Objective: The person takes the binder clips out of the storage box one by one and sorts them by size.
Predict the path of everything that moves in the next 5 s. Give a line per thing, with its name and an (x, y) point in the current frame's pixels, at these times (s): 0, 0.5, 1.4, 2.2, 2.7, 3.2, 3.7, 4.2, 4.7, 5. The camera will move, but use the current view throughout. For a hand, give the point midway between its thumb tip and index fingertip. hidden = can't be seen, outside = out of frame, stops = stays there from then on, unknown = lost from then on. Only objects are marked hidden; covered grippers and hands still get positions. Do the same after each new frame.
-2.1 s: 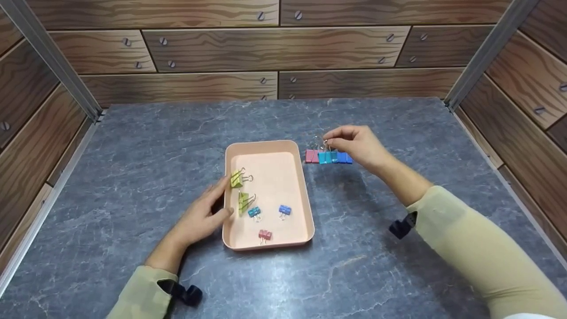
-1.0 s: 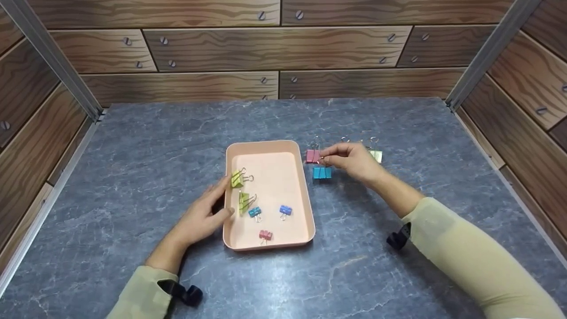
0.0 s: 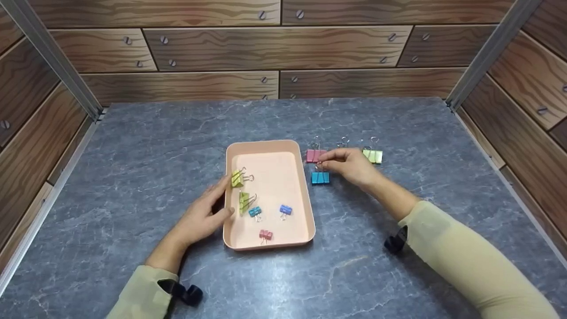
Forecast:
right hand: (328, 167) (328, 169) (328, 169) (330, 146) (299, 145) (266, 157) (257, 166) (252, 173) stops

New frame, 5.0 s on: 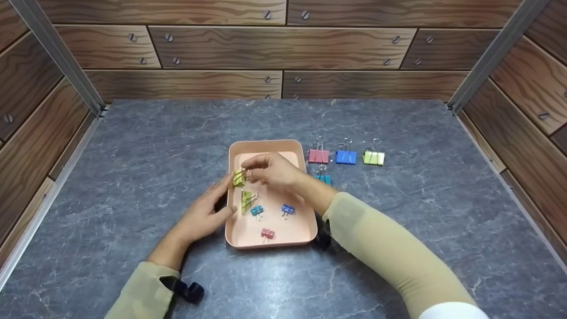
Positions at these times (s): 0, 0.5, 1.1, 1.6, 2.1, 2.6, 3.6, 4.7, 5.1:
medium yellow binder clip: (239, 178) (240, 178) (242, 174) (259, 158) (289, 151) (321, 153) (347, 168) (350, 178) (351, 180)
right hand: (255, 175) (254, 177) (260, 174) (277, 160) (307, 149) (334, 144) (353, 157) (356, 168) (356, 170)

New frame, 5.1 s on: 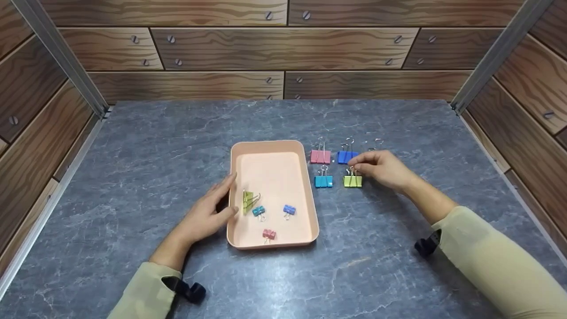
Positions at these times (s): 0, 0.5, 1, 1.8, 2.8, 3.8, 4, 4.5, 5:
right hand: (358, 171) (360, 172) (365, 161) (310, 152) (267, 182) (266, 198) stops

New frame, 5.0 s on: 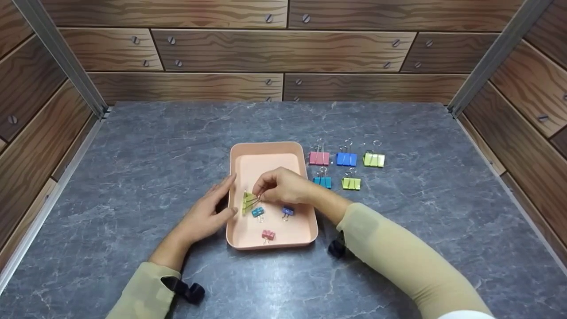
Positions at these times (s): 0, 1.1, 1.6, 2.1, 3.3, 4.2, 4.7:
medium yellow binder clip: (248, 202) (262, 192) (287, 179) (329, 168) (377, 174) (381, 181) (382, 182)
right hand: (268, 201) (271, 179) (293, 165) (333, 155) (381, 161) (384, 169) (384, 170)

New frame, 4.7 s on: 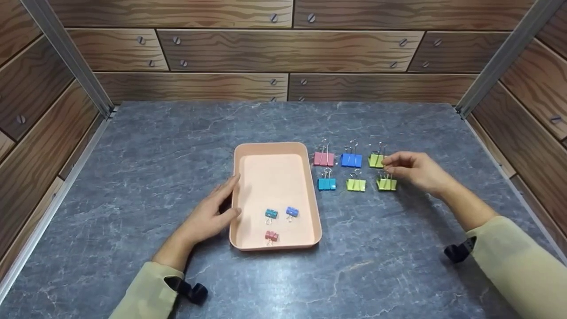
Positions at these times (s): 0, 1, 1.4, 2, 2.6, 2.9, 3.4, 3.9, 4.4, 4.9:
right hand: (389, 172) (389, 173) (390, 172) (385, 155) (321, 171) (296, 194) (280, 229) (277, 237) (273, 241) (271, 245)

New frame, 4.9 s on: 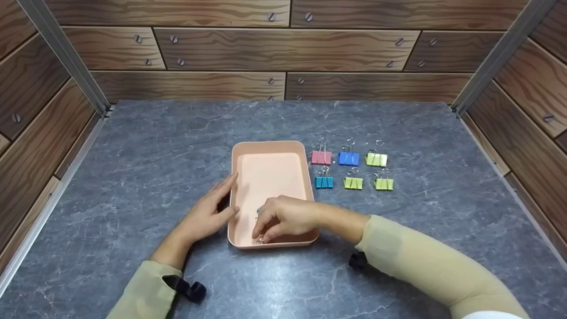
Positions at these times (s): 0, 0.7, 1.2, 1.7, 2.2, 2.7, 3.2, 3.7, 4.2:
small pink binder clip: hidden hidden (270, 215) (298, 190) (323, 185) (330, 192) (331, 199) (331, 205) (330, 207)
right hand: (269, 243) (271, 238) (278, 214) (305, 188) (329, 182) (336, 187) (337, 195) (336, 200) (336, 202)

